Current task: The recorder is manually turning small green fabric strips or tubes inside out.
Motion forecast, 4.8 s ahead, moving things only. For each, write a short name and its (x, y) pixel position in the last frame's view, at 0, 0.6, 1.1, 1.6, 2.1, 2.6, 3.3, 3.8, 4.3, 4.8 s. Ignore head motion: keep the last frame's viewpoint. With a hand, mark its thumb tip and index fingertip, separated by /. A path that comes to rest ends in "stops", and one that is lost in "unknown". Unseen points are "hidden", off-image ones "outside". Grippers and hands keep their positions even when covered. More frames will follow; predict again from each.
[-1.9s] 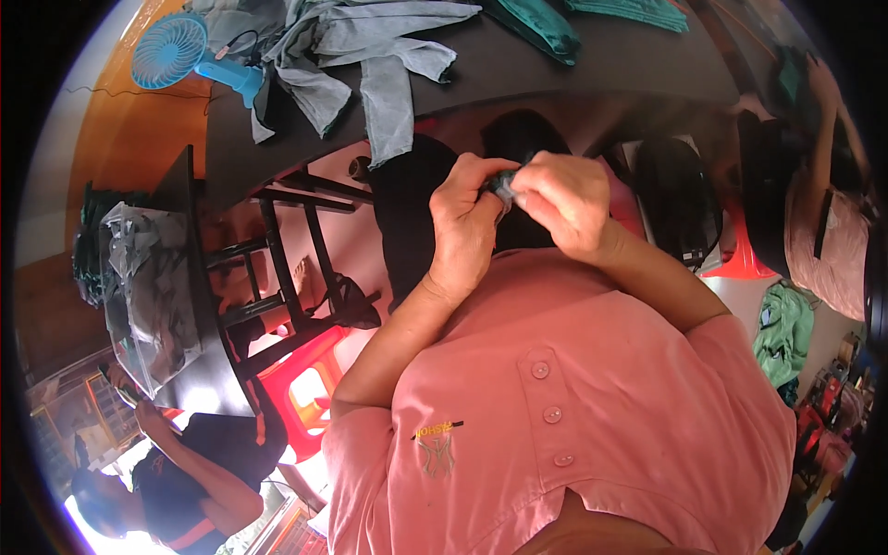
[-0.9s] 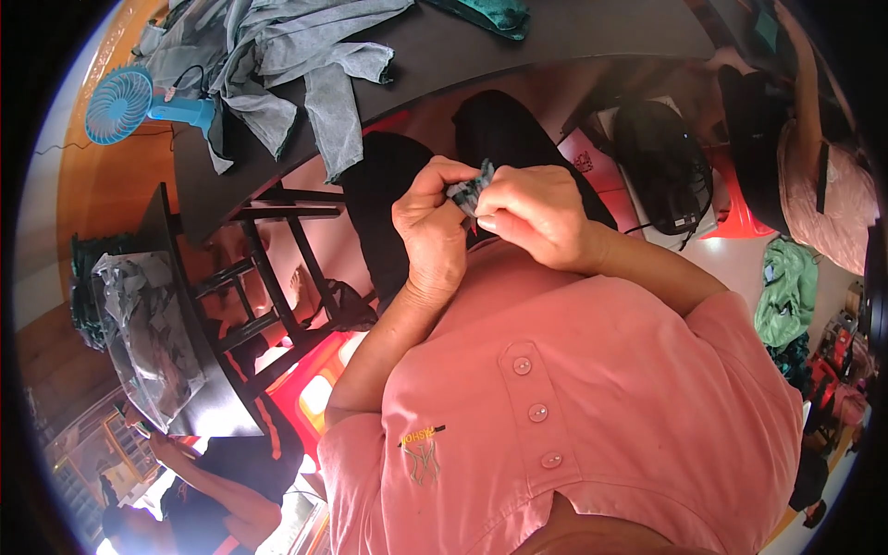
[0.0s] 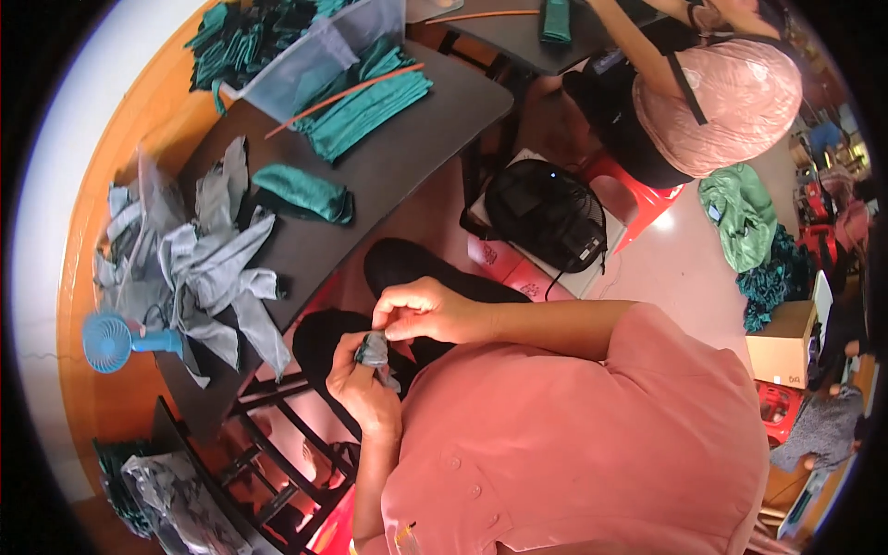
green and grey fabric tube: (375, 354) (367, 350) (344, 333) (364, 355) (374, 372) (388, 362) (406, 359) (349, 356) (361, 359) (358, 362)
left hand: (373, 349)/(377, 338) (366, 344)/(365, 330) (349, 335)/(344, 325) (366, 356)/(367, 348) (372, 373)/(383, 372) (380, 373)/(396, 356) (408, 382)/(416, 376) (336, 375)/(370, 372) (344, 374)/(404, 357) (335, 370)/(383, 380)
right hand: (391, 338)/(387, 333) (370, 329)/(370, 322) (348, 342)/(328, 316) (372, 339)/(374, 334) (389, 371)/(389, 365) (400, 348)/(389, 347) (385, 367)/(375, 353) (363, 337)/(351, 332) (380, 339)/(374, 337) (443, 476)/(454, 490)

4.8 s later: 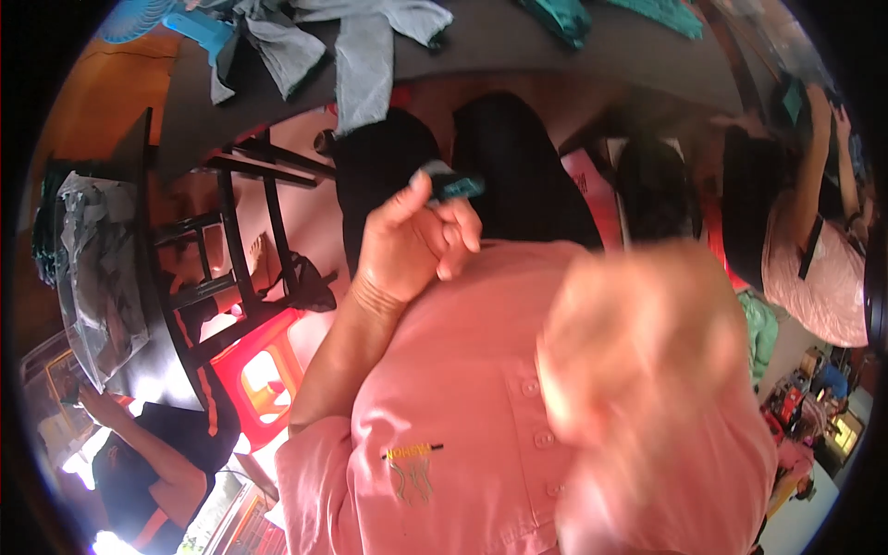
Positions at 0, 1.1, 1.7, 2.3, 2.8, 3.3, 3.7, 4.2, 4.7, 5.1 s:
green and grey fabric tube: (452, 183) (475, 196) (487, 212) (446, 179) (479, 206) (477, 206) (470, 219) (467, 197) (578, 176) (535, 200)
left hand: (415, 172)/(465, 223) (455, 185)/(485, 241) (476, 186)/(495, 245) (427, 198)/(470, 222) (455, 200)/(493, 229) (459, 189)/(478, 215) (442, 194)/(469, 215) (462, 192)/(480, 207) (444, 265)/(455, 243) (516, 205)/(511, 208)
right hand: (657, 425)/(619, 444) (514, 201)/(523, 195) (524, 243)/(537, 232) (533, 205)/(540, 198) (525, 217)/(523, 207) (533, 190)/(522, 218) (499, 249)/(527, 261) (491, 203)/(505, 227) (604, 172)/(600, 179) (547, 224)/(537, 208)

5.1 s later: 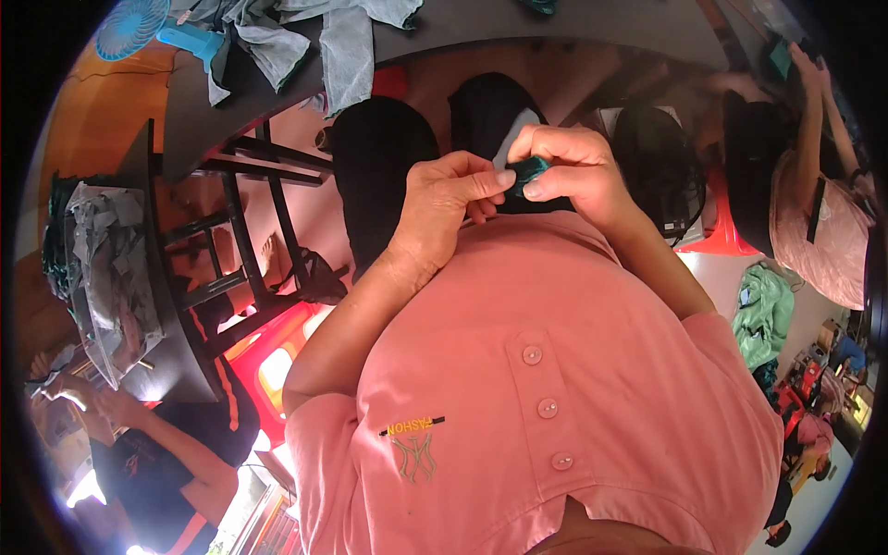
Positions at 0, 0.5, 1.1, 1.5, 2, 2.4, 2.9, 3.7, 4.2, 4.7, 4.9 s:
green and grey fabric tube: (522, 166) (535, 172) (497, 117) (538, 144) (583, 118) (587, 90) (414, 65) (478, 111) (494, 145) stops
left hand: (504, 174)/(500, 178) (526, 200)/(512, 195) (481, 147)/(485, 135) (511, 172)/(517, 155) (544, 167)/(542, 136) (530, 135)/(547, 111) (404, 91)/(410, 63) (463, 111)/(462, 99) (483, 144)/(488, 130) (485, 159)/(495, 142) (484, 157)/(494, 136)
right hand: (535, 188)/(523, 174) (554, 199)/(564, 187) (533, 198)/(565, 198) (569, 125)/(565, 118) (610, 112)/(606, 113) (613, 86)/(602, 79) (450, 68)/(453, 55) (486, 140)/(495, 130) (519, 158)/(529, 151) (515, 154)/(522, 143) (515, 151)/(516, 145)

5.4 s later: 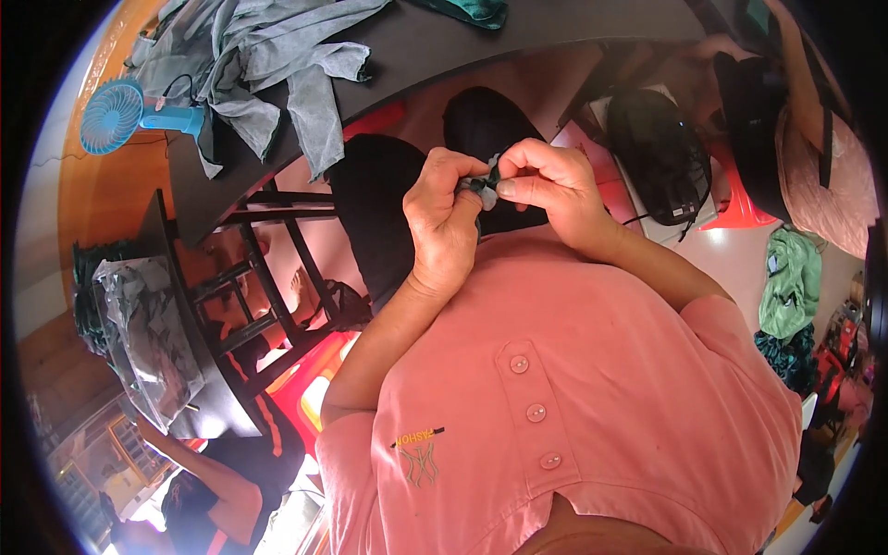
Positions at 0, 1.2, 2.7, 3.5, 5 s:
green and grey fabric tube: (484, 186) (480, 204) (474, 195) (510, 205) (548, 239)
left hand: (466, 191)/(478, 171) (467, 195)/(475, 182) (465, 190)/(474, 170) (492, 192)/(496, 187) (540, 252)/(531, 269)
right hand: (505, 185)/(508, 184) (505, 208)/(511, 199) (545, 454)/(502, 450) (514, 180)/(503, 173) (449, 171)/(459, 165)

